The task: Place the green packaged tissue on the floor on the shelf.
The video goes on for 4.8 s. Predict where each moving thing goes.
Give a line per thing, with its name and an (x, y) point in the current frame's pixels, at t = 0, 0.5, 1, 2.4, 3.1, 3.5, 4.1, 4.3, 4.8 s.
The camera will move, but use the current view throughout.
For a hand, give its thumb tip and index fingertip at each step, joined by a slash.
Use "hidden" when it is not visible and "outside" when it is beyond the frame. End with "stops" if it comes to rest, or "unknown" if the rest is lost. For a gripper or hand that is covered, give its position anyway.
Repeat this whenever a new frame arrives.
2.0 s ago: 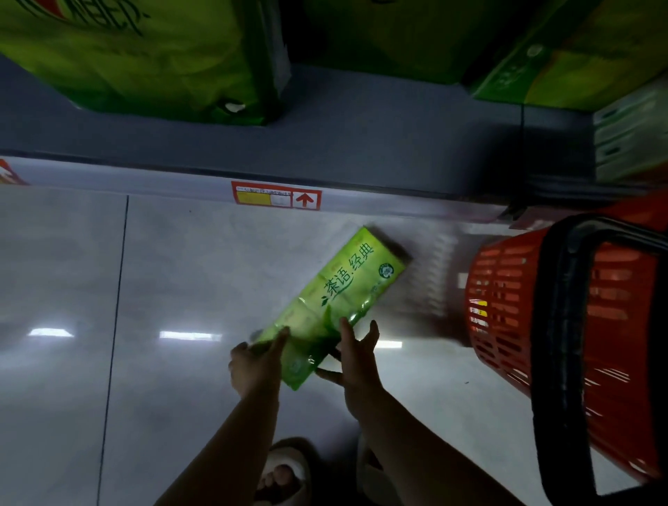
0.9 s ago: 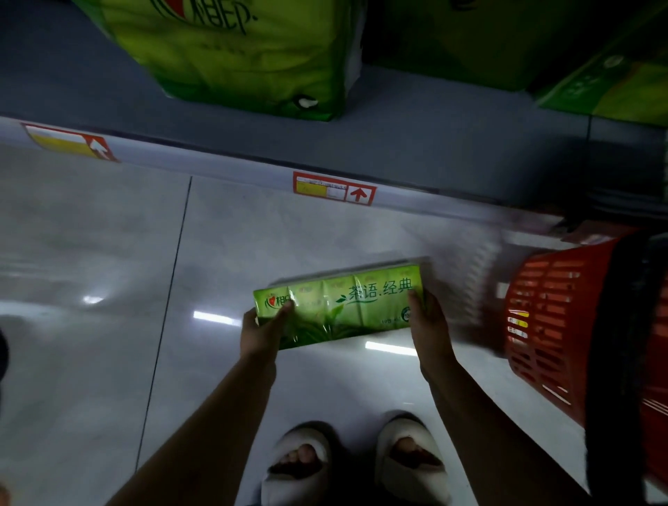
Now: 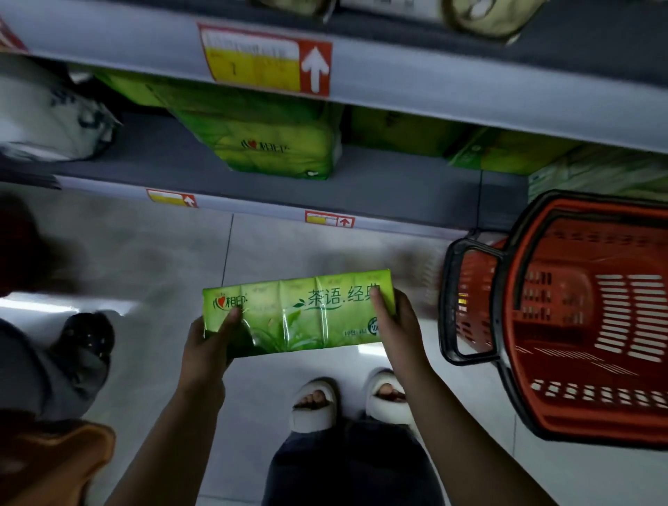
green tissue multipack: (300, 313) (369, 372) hidden hidden hidden hidden hidden hidden hidden
left hand: (236, 308)/(237, 307) (209, 361)/(203, 348) unknown
right hand: (371, 288)/(369, 294) (556, 326)/(550, 331) unknown

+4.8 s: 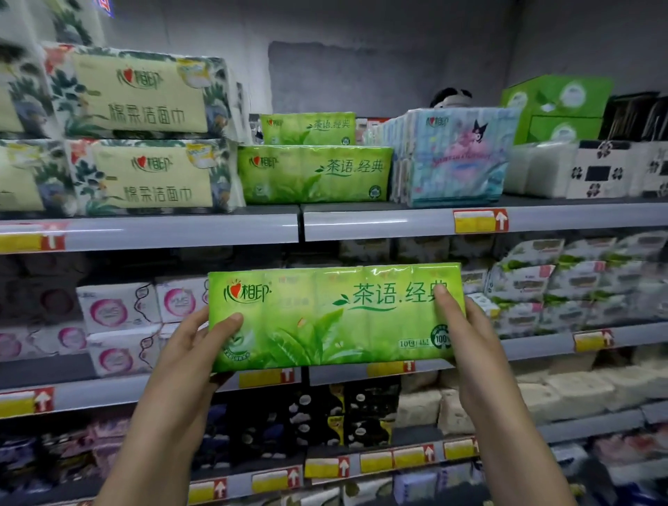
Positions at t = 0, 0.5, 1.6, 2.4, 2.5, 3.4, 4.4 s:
green tissue multipack: (336, 316) (366, 304) (333, 264) (349, 210) (350, 207) (323, 154) (317, 171)
left hand: (239, 319)/(239, 302) (274, 308)/(271, 295) (233, 272)/(232, 255) (262, 211)/(234, 193) (263, 207)/(235, 187) (240, 159)/(240, 147) (248, 178)/(236, 169)
right hand: (443, 283)/(459, 280) (461, 270)/(466, 269) (428, 229)/(422, 229) (455, 189)/(452, 201) (453, 192)/(437, 200) (407, 131)/(397, 155) (393, 154)/(412, 144)

